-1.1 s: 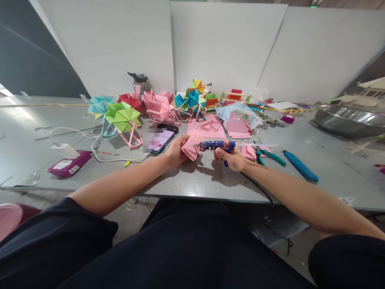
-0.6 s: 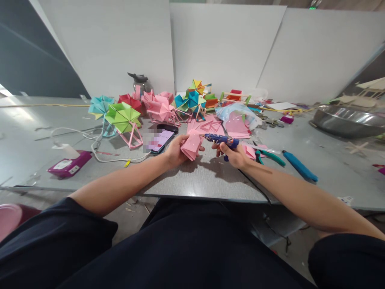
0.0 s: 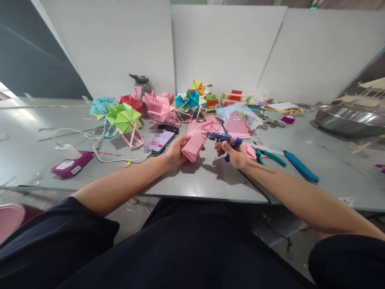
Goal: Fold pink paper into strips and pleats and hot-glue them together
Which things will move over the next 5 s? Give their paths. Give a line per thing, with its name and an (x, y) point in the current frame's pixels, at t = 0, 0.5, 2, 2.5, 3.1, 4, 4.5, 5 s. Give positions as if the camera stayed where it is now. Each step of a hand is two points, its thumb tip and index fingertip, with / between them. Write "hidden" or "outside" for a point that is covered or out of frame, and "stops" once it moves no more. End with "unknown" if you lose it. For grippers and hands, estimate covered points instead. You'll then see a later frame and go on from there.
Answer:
pleated pink paper stack: (194, 146) (193, 146) (188, 139) (192, 144) (189, 140) (188, 141) (187, 140) (190, 142)
dark blue hot glue gun: (226, 140) (226, 139) hidden (217, 153) (217, 153) (218, 149) (257, 123) (316, 158)
left hand: (191, 136)/(202, 139) (191, 135)/(203, 139) (185, 131)/(192, 133) (188, 135)/(195, 137) (185, 132)/(193, 133) (184, 132)/(190, 133) (184, 133)/(189, 134) (186, 135)/(192, 134)

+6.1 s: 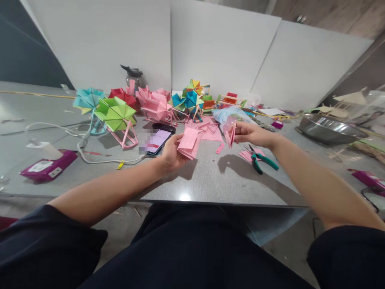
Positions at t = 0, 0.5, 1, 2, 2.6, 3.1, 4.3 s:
pleated pink paper stack: (189, 142) (188, 141) (189, 138) (195, 141) (197, 142) (198, 144) (196, 149)
small folded pink paper piece: (230, 133) (201, 148) (210, 143) (208, 143) (208, 144) (206, 146) hidden
left hand: (185, 135)/(192, 136) (182, 132)/(195, 134) (184, 131)/(192, 128) (200, 143)/(196, 130) (207, 152)/(204, 150) (205, 155)/(203, 155) (193, 143)/(202, 138)
right hand: (230, 142)/(230, 136) (202, 146)/(200, 148) (210, 145)/(212, 142) (208, 150)/(213, 143) (203, 159)/(207, 142) (201, 160)/(202, 140) (198, 177)/(193, 142)

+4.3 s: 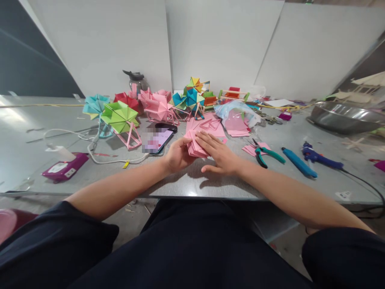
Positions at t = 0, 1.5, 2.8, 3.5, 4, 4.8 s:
pleated pink paper stack: (196, 145) (188, 139) (182, 142) (178, 133) (180, 135) (184, 138)
left hand: (192, 139)/(201, 134) (182, 124)/(192, 126) (184, 121)/(187, 135) (176, 120)/(181, 128) (178, 122)/(184, 129) (183, 126)/(191, 130)
right hand: (199, 173)/(192, 138) (197, 166)/(194, 139) (197, 199)/(187, 182) (220, 144)/(219, 129) (230, 127)/(233, 116) (216, 134)/(215, 136)

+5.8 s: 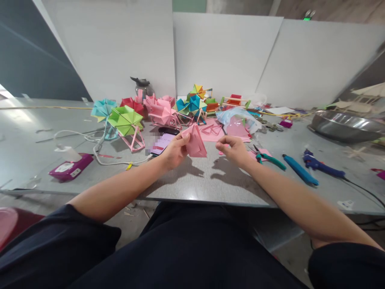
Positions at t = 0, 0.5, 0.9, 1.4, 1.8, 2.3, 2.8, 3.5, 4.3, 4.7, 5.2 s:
pleated pink paper stack: (194, 141) (203, 142) (205, 149) (205, 155) (207, 153) (206, 143) (208, 149) (207, 150) (202, 146) (210, 154) (208, 152)
left hand: (191, 133)/(192, 134) (202, 146)/(195, 140) (204, 152)/(199, 150) (208, 157)/(203, 157) (208, 154)/(202, 152) (204, 146)/(195, 141) (203, 149)/(196, 147) (202, 142)/(195, 149) (202, 154)/(203, 150) (210, 159)/(205, 157) (202, 157)/(199, 155)
right hand: (211, 146)/(216, 148) (210, 151)/(210, 150) (214, 150)/(212, 150) (208, 154)/(207, 156) (209, 159)/(207, 150) (211, 151)/(212, 150) (212, 157)/(221, 164) (206, 158)/(213, 164) (203, 157)/(205, 152) (208, 155)/(208, 157) (208, 160)/(208, 152)

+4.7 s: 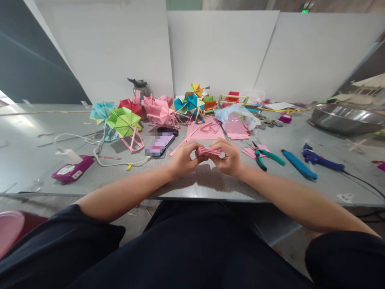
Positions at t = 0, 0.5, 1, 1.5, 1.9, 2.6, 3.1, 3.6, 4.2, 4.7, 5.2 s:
pleated pink paper stack: (208, 152) (206, 150) (203, 150) (203, 155) (200, 150) (205, 143) (206, 146) (209, 139) (206, 144) (206, 145) (215, 136)
left hand: (208, 157)/(203, 155) (200, 155)/(197, 154) (195, 152)/(200, 150) (195, 150)/(202, 150) (199, 151)/(200, 151) (207, 156)/(203, 149) (191, 132)/(188, 139) (194, 147)/(195, 134) (203, 153)/(201, 139) (197, 138)/(192, 142) (182, 128)/(182, 135)
right hand: (205, 153)/(206, 155) (206, 158)/(206, 150) (211, 153)/(208, 152) (207, 164)/(205, 152) (204, 156)/(203, 140) (207, 147)/(206, 143) (207, 149)/(206, 145) (210, 143)/(211, 139) (208, 147)/(207, 142) (208, 147)/(207, 143) unknown

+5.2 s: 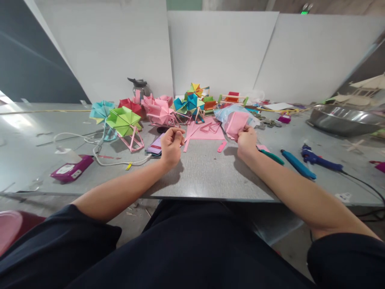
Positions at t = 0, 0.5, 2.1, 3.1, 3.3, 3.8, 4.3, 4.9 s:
pleated pink paper stack: (215, 136) (223, 129) hidden (216, 131) (216, 131) stops
left hand: (182, 127)/(182, 135) (152, 103)/(156, 115) (197, 155)/(202, 143) (196, 148)/(197, 146) (197, 143)/(195, 144) (196, 145)/(195, 144) (200, 145)/(193, 146) (199, 156)/(197, 153)

